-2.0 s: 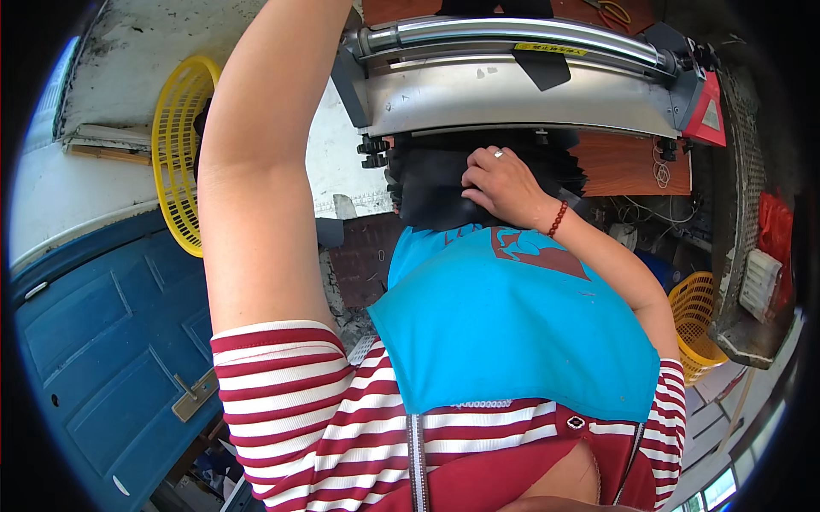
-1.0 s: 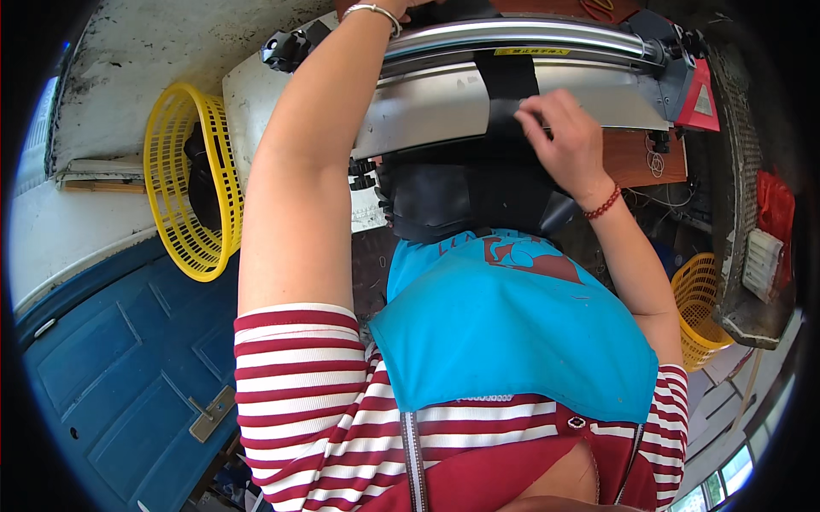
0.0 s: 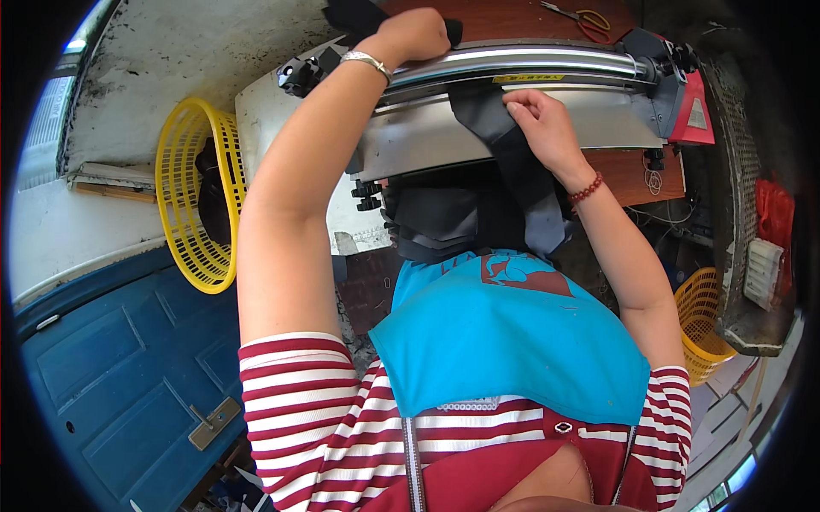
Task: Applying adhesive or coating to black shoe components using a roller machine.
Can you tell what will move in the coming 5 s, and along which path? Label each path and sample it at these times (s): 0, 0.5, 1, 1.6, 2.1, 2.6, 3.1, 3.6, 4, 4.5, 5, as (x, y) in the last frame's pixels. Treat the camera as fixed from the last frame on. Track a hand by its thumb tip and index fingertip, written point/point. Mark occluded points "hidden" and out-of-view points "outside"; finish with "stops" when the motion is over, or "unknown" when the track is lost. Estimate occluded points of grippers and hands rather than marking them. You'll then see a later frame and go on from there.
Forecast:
bunch of black shoe pieces: (365, 18) (426, 44) (409, 36) (463, 39) (453, 39) (315, 13) (427, 40) (423, 39) (358, 19) (423, 44) (408, 32)
black leather shoe piece: (515, 160) (523, 123) (523, 123) hidden hidden hidden hidden hidden hidden hidden hidden
black leather shoe piece: (438, 215) (439, 210) (463, 201) (528, 141) (524, 89) hidden hidden hidden hidden hidden hidden
black leather shoe piece: hidden hidden hidden (436, 217) (435, 214) (512, 151) (523, 118) (523, 118) hidden hidden hidden
black leather shoe piece: hidden hidden hidden hidden hidden (440, 224) (440, 224) (439, 225) (514, 156) (520, 119) (520, 119)
left hand: (447, 43)/(432, 46) outside/(425, 2) outside (452, 44)/(438, 49) outside outside (434, 1)/(427, 6) outside (443, 37)/(446, 40) outside/(425, 7) outside
right hand: (506, 104)/(502, 99) (469, 208)/(473, 193) (485, 189)/(487, 182) (530, 110)/(533, 102) (457, 210)/(458, 198) (515, 117)/(513, 109) (504, 179)/(508, 167) (459, 211)/(459, 201) (510, 107)/(509, 98) (519, 154)/(521, 146) (462, 218)/(464, 208)

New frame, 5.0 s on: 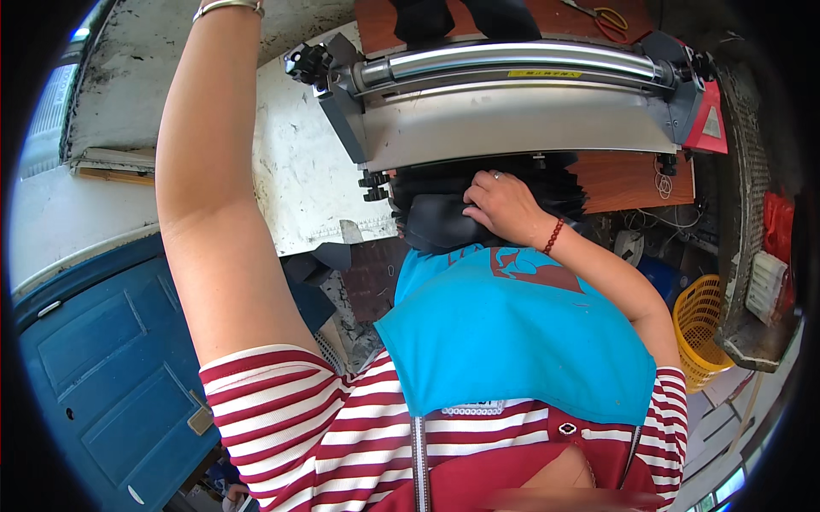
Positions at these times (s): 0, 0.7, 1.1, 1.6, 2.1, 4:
bunch of black shoe pieces: (422, 20) (307, 113) stops
black leather shoe piece: (446, 218) (469, 204) (526, 182) (531, 149) (537, 111) hidden
left hand: outside (300, 165)/(307, 150) (311, 186)/(331, 180) (496, 39)/(468, 51) outside unknown
right hand: (470, 212)/(473, 202) (509, 197)/(511, 185) (557, 158)/(545, 148) (526, 94)/(520, 88) (472, 207)/(475, 194) (494, 189)/(495, 184)

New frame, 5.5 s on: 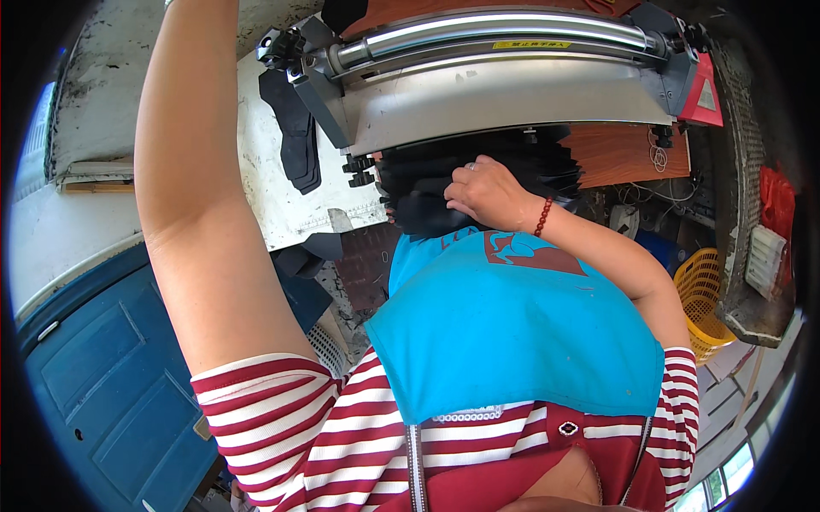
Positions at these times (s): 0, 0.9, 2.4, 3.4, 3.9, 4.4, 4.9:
bunch of black shoe pieces: hidden (420, 13) (411, 10) outside outside stops
black leather shoe piece: (436, 205) (503, 87) hidden hidden hidden hidden hidden
black leather shoe piece: hidden hidden (450, 187) (523, 115) (523, 73) hidden hidden
black leather shoe piece: hidden hidden hidden hidden (442, 192) (440, 195) (503, 116)
right hand: (453, 210)/(457, 198) (501, 128)/(505, 114) (481, 168)/(488, 158) (512, 64)/(520, 61) (463, 207)/(467, 191) (460, 216)/(465, 207) (503, 78)/(506, 89)

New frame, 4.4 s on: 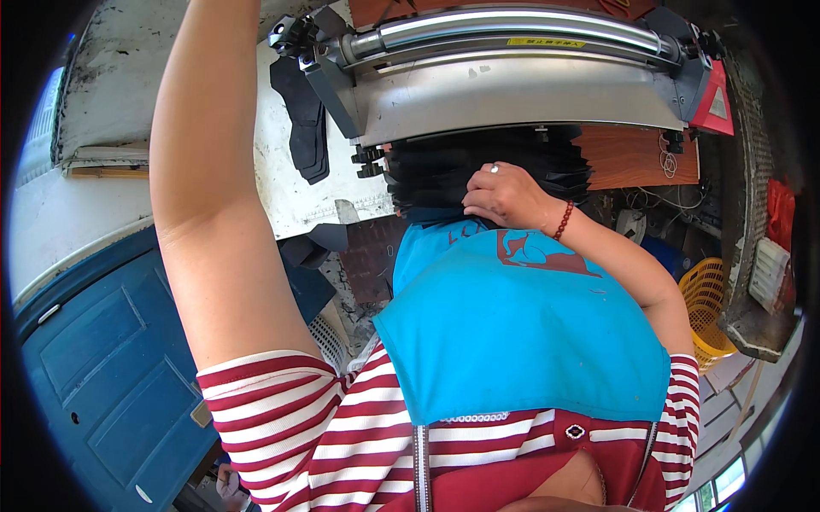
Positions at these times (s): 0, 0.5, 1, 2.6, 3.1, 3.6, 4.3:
black leather shoe piece: (448, 189) (515, 113) (529, 96) hidden hidden hidden hidden
right hand: (468, 212)/(473, 203) (516, 75)/(518, 86) (479, 199)/(479, 182) (479, 217)/(452, 183) (478, 199)/(471, 191) (488, 198)/(483, 165) (495, 178)/(483, 147)

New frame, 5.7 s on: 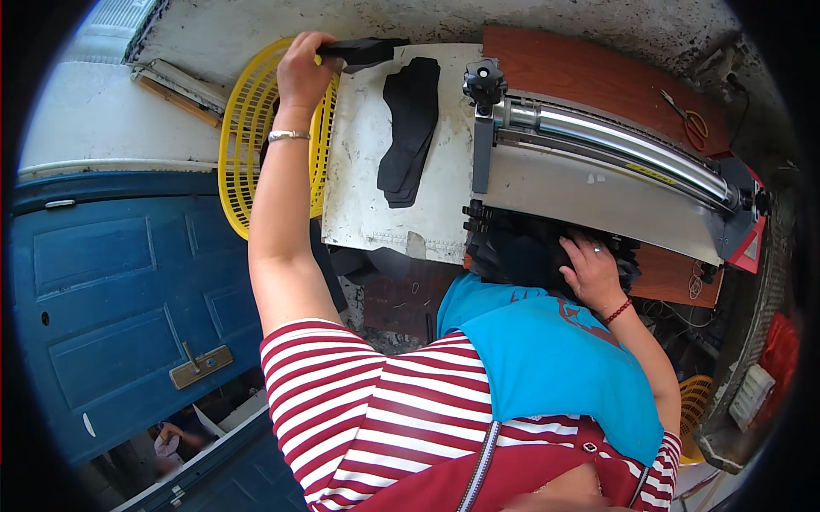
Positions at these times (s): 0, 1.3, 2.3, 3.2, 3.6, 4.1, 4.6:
bunch of black shoe pieces: (359, 51) (399, 147) (409, 105) stops
black leather shoe piece: hidden (540, 254) (627, 219) hidden hidden hidden hidden
black leather shoe piece: hidden hidden hidden (536, 257) (536, 256) (556, 248) (610, 227)
left hand: (331, 55)/(330, 43) (387, 219)/(385, 206) (591, 102)/(587, 95) outside (577, 76)/(578, 79) (569, 79)/(570, 79) (581, 107)/(568, 111)
right hand: (563, 271)/(564, 241) (555, 275)/(554, 267) (634, 211)/(642, 204) (553, 275)/(554, 263) (552, 275)/(553, 265) (582, 255)/(585, 249) (618, 190)/(627, 184)

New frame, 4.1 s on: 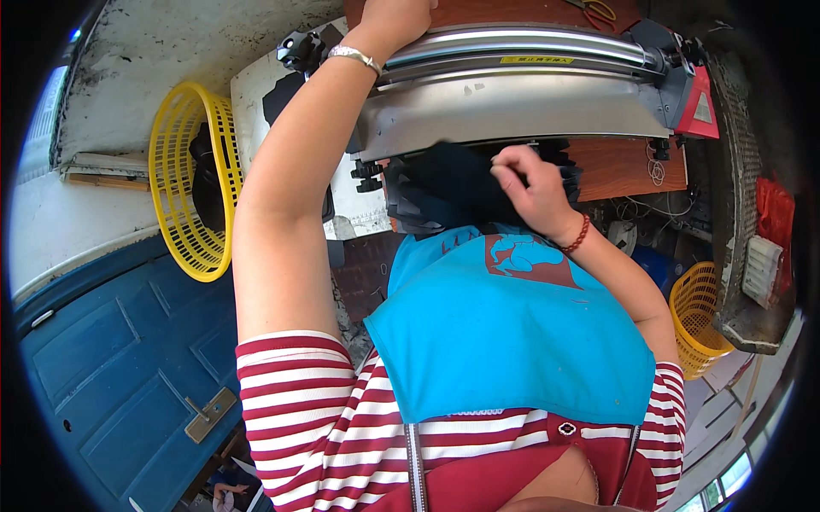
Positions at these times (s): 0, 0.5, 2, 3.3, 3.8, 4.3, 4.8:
black leather shoe piece: (464, 177) (521, 134) hidden hidden hidden hidden hidden
black leather shoe piece: hidden hidden (504, 146) (470, 8) hidden hidden hidden
black leather shoe piece: hidden hidden hidden (479, 165) (519, 134) (515, 89) (515, 89)
left hand: (423, 9)/(427, 9) (448, 31)/(438, 40) outside unknown
right hand: (496, 173)/(497, 166) (514, 94)/(523, 85) (512, 128)/(518, 124) (501, 150)/(505, 146) (515, 80)/(519, 74) (481, 179)/(483, 171) (511, 89)/(515, 82)

